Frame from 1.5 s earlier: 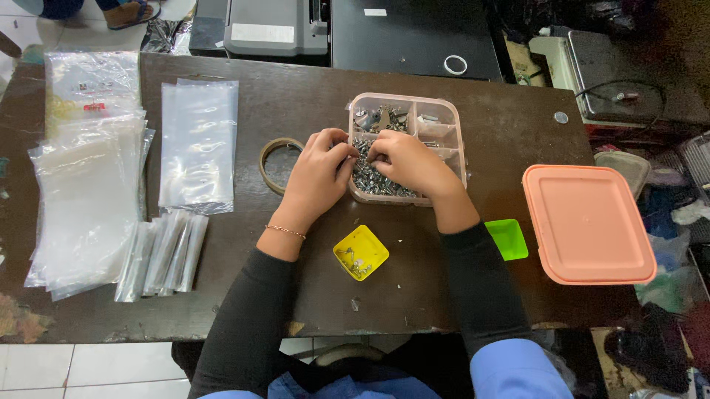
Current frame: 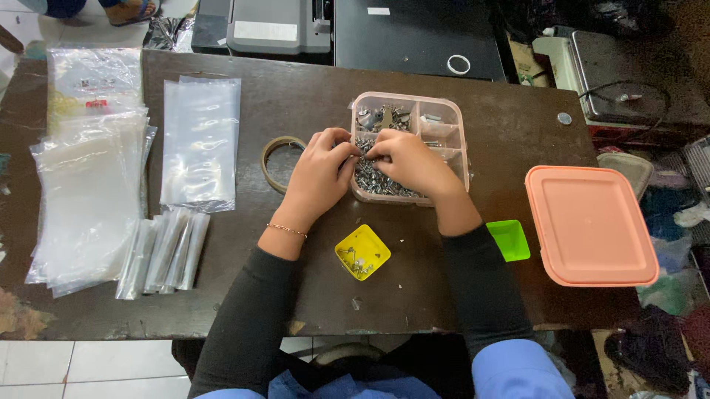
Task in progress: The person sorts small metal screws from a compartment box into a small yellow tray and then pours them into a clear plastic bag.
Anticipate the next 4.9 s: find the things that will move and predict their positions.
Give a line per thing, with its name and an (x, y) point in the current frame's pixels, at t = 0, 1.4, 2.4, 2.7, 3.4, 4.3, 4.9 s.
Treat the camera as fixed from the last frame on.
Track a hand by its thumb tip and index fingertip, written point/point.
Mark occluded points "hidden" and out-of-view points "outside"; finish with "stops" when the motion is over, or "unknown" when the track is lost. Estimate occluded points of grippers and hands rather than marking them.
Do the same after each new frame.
right hand: (376, 164)/(370, 161) (374, 162)/(374, 160) (386, 167)/(386, 167) (380, 181)/(382, 186) (392, 155)/(391, 153) (380, 156)/(381, 155) (380, 157)/(385, 153)

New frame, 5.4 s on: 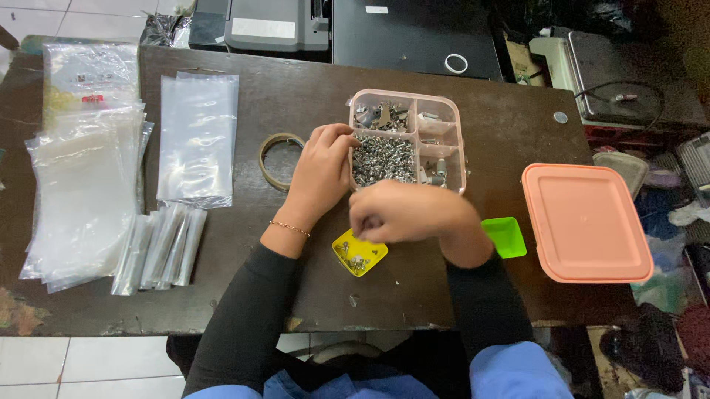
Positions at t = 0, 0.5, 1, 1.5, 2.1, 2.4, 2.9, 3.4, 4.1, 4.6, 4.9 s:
left hand: (346, 154)/(356, 148) (357, 160)/(364, 154) (358, 160)/(365, 156) (365, 156)/(366, 152) (367, 153)/(362, 151) (365, 198)/(362, 193) (376, 166)/(376, 161) (377, 164)/(377, 161) (375, 165)/(376, 160) (377, 162)/(378, 160) (378, 157)/(379, 154)
right hand: (364, 234)/(359, 235) (410, 135)/(402, 132) (400, 149)/(398, 150) (394, 153)/(402, 152) (399, 148)/(403, 146) (394, 197)/(389, 194) (412, 159)/(407, 162) (398, 163)/(395, 160) (395, 162)/(399, 161) (392, 162)/(401, 160) (396, 157)/(405, 157)

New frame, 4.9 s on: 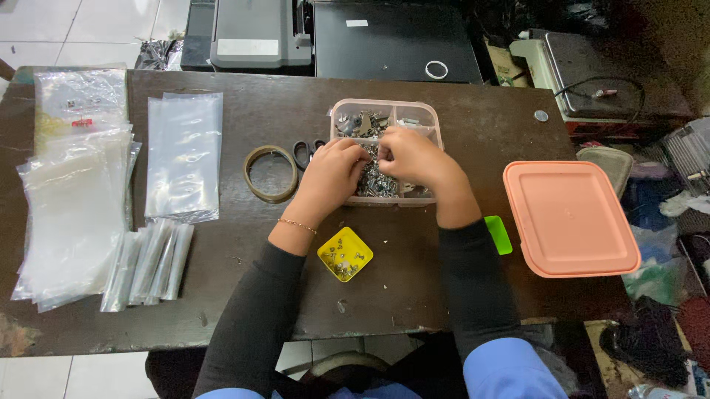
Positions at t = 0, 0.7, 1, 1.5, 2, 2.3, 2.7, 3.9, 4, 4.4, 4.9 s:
left hand: (362, 165)/(363, 161) (353, 149)/(359, 146) (361, 155)/(366, 151) (365, 164)/(371, 158) (366, 160)/(371, 158) (356, 149)/(370, 145) (354, 146)/(368, 144) (361, 152)/(371, 148) (363, 157)/(369, 148) (365, 174)/(366, 165) (354, 166)/(349, 161)
right hand: (380, 164)/(388, 163) (352, 236)/(349, 236) (386, 159)/(377, 161) (383, 161)/(387, 162) (387, 161)/(390, 159) (383, 174)/(383, 174) (356, 216)/(355, 215) (392, 152)/(393, 147) (389, 140)/(388, 134) (384, 150)/(380, 148) (380, 157)/(382, 159)

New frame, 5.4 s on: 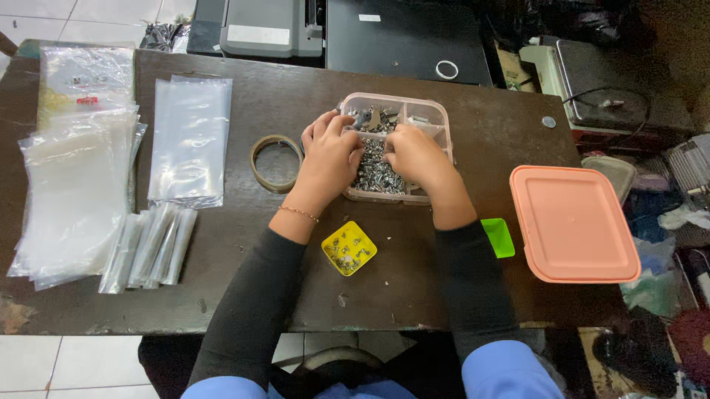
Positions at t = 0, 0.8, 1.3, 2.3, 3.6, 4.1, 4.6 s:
right hand: (389, 156)/(393, 157) (386, 160)/(392, 159) (388, 158)/(394, 160) (384, 161)/(374, 162) (385, 158)/(388, 157) (389, 153)/(392, 152) (386, 186)/(381, 185)

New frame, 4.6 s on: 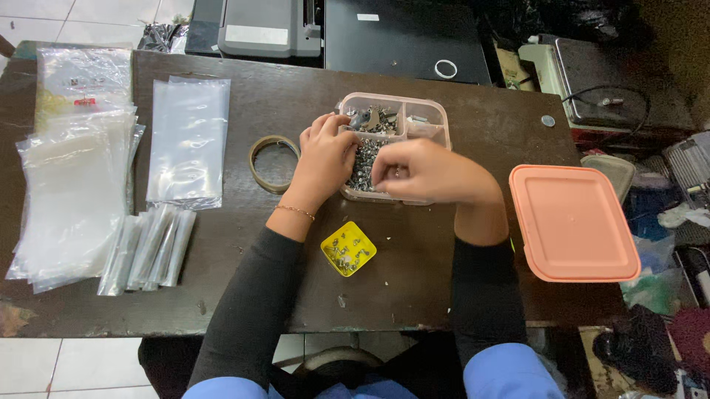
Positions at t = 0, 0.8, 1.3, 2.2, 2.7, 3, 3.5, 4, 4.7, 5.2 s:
left hand: (354, 150)/(355, 149) (353, 148)/(355, 145) (362, 144)/(369, 127) (359, 144)/(366, 128) (357, 142)/(364, 127) stops
right hand: (384, 186)/(379, 185) (376, 189)/(367, 195) (386, 153)/(386, 153) (381, 161)/(390, 157) (371, 183)/(371, 179) (362, 225)/(362, 220) (356, 204)/(360, 212) (342, 210)/(350, 225) (359, 213)/(366, 223) (373, 227)/(377, 232)

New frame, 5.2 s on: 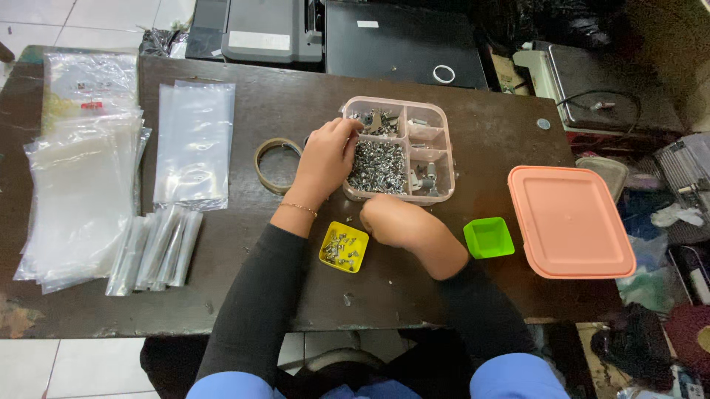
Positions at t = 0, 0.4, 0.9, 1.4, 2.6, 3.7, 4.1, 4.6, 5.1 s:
left hand: (354, 142)/(361, 130) (354, 141)/(361, 130) (355, 142)/(360, 131) (353, 140)/(361, 132) (334, 130)/(331, 129) (353, 149)/(348, 137) (354, 144)/(351, 132) stops
right hand: (374, 227)/(378, 232) (373, 217)/(365, 219) (360, 216)/(356, 220) (352, 238)/(345, 240) (445, 132)/(450, 143) (395, 162)/(395, 162) (428, 141)/(438, 136) (452, 142)/(464, 151) (440, 150)/(455, 154)

